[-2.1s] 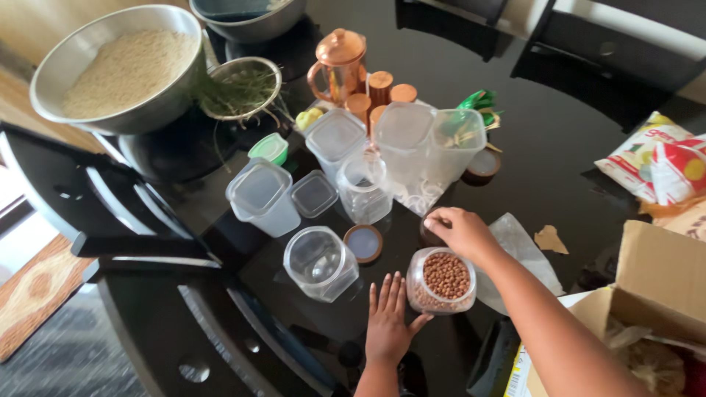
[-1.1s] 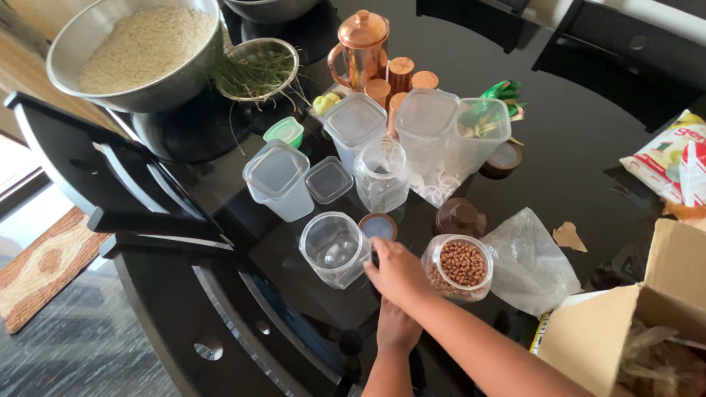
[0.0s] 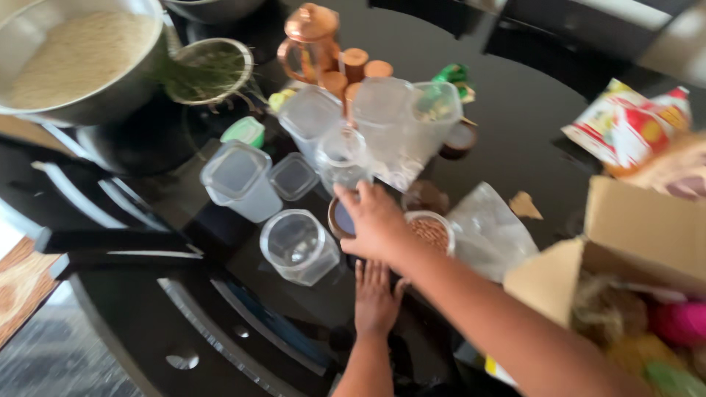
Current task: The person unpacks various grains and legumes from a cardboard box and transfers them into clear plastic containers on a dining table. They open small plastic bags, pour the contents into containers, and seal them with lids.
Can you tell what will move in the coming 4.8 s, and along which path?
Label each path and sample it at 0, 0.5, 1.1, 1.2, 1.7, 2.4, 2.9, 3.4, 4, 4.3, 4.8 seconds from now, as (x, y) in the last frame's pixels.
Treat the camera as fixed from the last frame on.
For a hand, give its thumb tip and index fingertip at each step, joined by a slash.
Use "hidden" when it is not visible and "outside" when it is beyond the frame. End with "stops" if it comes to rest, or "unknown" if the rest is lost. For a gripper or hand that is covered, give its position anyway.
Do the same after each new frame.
round brown-rimmed lid with bluish centre: (346, 217) (429, 243) (425, 240) (426, 235) (427, 241) (423, 243) (422, 242) (424, 260) (429, 260) (421, 264) (421, 265)
clear jar of peanuts: (430, 234) (430, 234) (430, 234) (430, 234) (430, 234) (430, 234) (430, 234) (414, 276) (418, 277) (407, 276) (403, 274)
left hand: (406, 279)/(381, 259) (409, 285)/(385, 258) (408, 283)/(383, 256) (408, 282)/(384, 256) (408, 282)/(385, 256) (407, 284)/(383, 258) (417, 290)/(380, 256) (428, 307)/(377, 257) (428, 306)/(386, 257) (428, 305)/(378, 254) (421, 304)/(375, 256)
right hand: (349, 244)/(340, 190) (426, 277)/(406, 218) (414, 274)/(420, 212) (407, 253)/(432, 207) (425, 275)/(412, 207) (432, 282)/(407, 215) (418, 273)/(408, 218) (416, 290)/(402, 223) (436, 291)/(407, 226) (424, 294)/(407, 231) (399, 289)/(403, 222)

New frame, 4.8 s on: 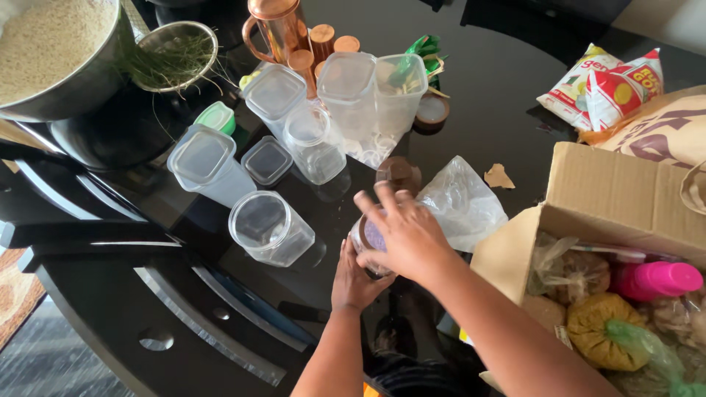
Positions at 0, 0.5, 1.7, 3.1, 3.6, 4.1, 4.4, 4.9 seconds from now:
round brown-rimmed lid with bluish centre: (378, 234) (380, 225) (379, 237) (439, 104) stops
clear jar of peanuts: (372, 247) (374, 248) (371, 245) (428, 132) stops
small knotted bag of yellow lentils: (607, 331) (607, 331) (607, 331) (607, 331) (607, 331) (607, 331) (607, 331) (623, 337)
left hand: (395, 277)/(350, 234) (397, 277)/(350, 235) (394, 282)/(357, 240) (383, 251)/(356, 228) (383, 252)/(354, 227) (383, 256)/(351, 232) (386, 259)/(355, 234) (379, 254)/(359, 232)
right hand: (363, 259)/(362, 194) (355, 240)/(393, 210) (358, 252)/(377, 207) (424, 133)/(435, 83) (420, 141)/(429, 87) (530, 239)/(540, 198) (633, 345)/(636, 317) (625, 345)/(638, 314)

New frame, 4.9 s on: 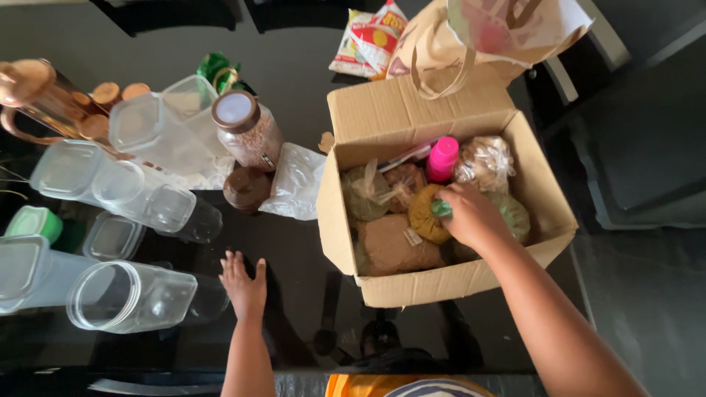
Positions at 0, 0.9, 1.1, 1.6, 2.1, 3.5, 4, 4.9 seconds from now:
small knotted bag of yellow lentils: (430, 214) (426, 205) (439, 199) (466, 203) (457, 205) (439, 235) (273, 244) (256, 278)
wide-mouthed empty clear jar: (132, 297) (132, 297) (132, 297) (132, 297) (132, 297) (132, 297) (132, 297) (186, 244)
left hand: (262, 258)/(236, 249) (360, 234)/(365, 202) (358, 237)/(366, 206) (358, 236)/(367, 213) (358, 236)/(365, 215) (365, 249)/(371, 227) (213, 256)/(217, 247) (169, 256)/(164, 251)
right hand: (445, 219)/(442, 193) (446, 199)/(449, 182) (466, 188)/(465, 175) (505, 184)/(500, 178) (487, 186)/(482, 176) (449, 217)/(446, 210) (283, 227)/(282, 215) (181, 267)/(190, 251)

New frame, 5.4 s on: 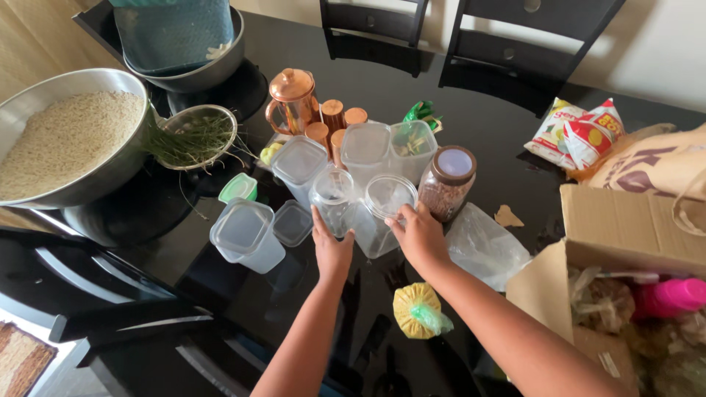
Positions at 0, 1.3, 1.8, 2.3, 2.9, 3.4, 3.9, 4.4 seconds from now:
wide-mouthed empty clear jar: (385, 213) (396, 193) stops
square translucent plastic container: (252, 241) (262, 236) (302, 248) (320, 268) (361, 278) (355, 270) (358, 268) (352, 270)
square translucent plastic lid: (242, 226) (256, 219) (299, 242) (321, 258) (363, 271) (450, 234) (467, 260) (467, 258)
narrow-mouthed empty clear jar: (334, 202) (343, 187) stops
left hand: (353, 232)/(311, 207) (278, 223)/(227, 208) (308, 255)/(267, 229) (303, 261)/(294, 262) (342, 270)/(333, 287) (329, 268)/(326, 283) (336, 274)/(327, 264) (341, 259)/(334, 279)
right hand: (387, 220)/(401, 218) (373, 267)/(385, 229) (332, 281)/(343, 248) (342, 266)/(341, 252) (395, 273)/(395, 255) (460, 255)/(478, 245) (452, 281)/(468, 269) (421, 316)/(422, 302)

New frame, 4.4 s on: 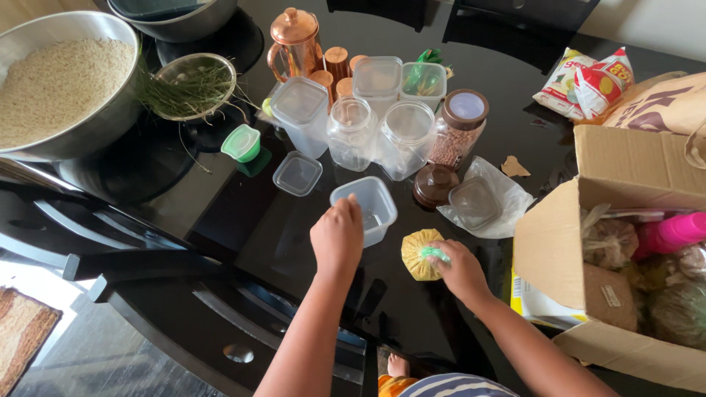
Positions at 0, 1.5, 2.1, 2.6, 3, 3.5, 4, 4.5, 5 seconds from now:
small knotted bag of yellow lentils: (424, 255) (431, 265) (444, 289) (440, 280) (434, 242) (432, 246) (437, 256) (444, 260) (454, 255)
left hand: (356, 200)/(349, 220) (427, 242)/(422, 239) (434, 261)/(434, 265) (432, 260)/(428, 261) (422, 242)/(424, 221) (430, 239)/(419, 221) (431, 241)/(421, 231) (431, 225)/(423, 233) (443, 233)/(425, 233)
right hand: (431, 259)/(431, 247) (442, 249)/(442, 238) (444, 269)/(445, 252) (450, 274)/(450, 262) (442, 233)/(447, 225) (433, 240)/(436, 234) (433, 235)/(435, 230) (444, 231)/(441, 221) (450, 241)/(456, 225)

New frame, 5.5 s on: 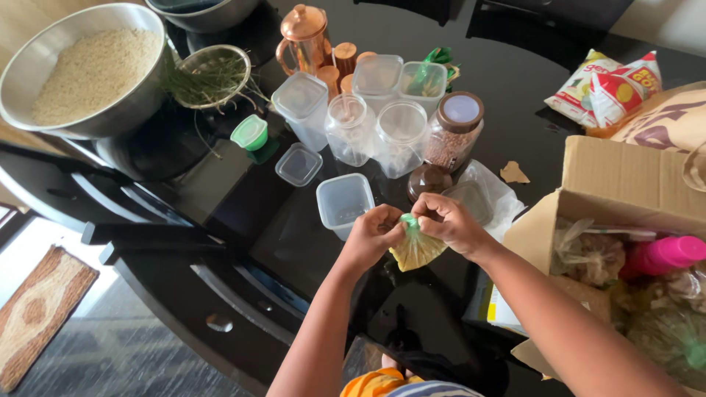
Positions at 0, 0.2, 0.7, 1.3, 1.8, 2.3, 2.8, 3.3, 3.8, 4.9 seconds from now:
small knotted bag of yellow lentils: (415, 246) (410, 250) (399, 244) (411, 244) (407, 248) (410, 243) (417, 240) (414, 251) (429, 239) (427, 242)
left hand: (404, 226)/(403, 220) (402, 224)/(404, 223) (399, 216)/(399, 221) (409, 219)/(405, 217) (408, 221)/(402, 219) (407, 218)/(400, 216) (412, 223)/(402, 214) (412, 229)/(406, 221) (418, 224)/(413, 218) (421, 224)/(414, 213)
right hand: (417, 224)/(419, 222) (413, 223)/(415, 224) (406, 229)/(407, 213) (415, 220)/(419, 215) (410, 233)/(414, 211) (413, 219)/(415, 212) (421, 208)/(422, 210) (419, 232)/(419, 216) (441, 202)/(439, 205) (442, 204)/(441, 207)

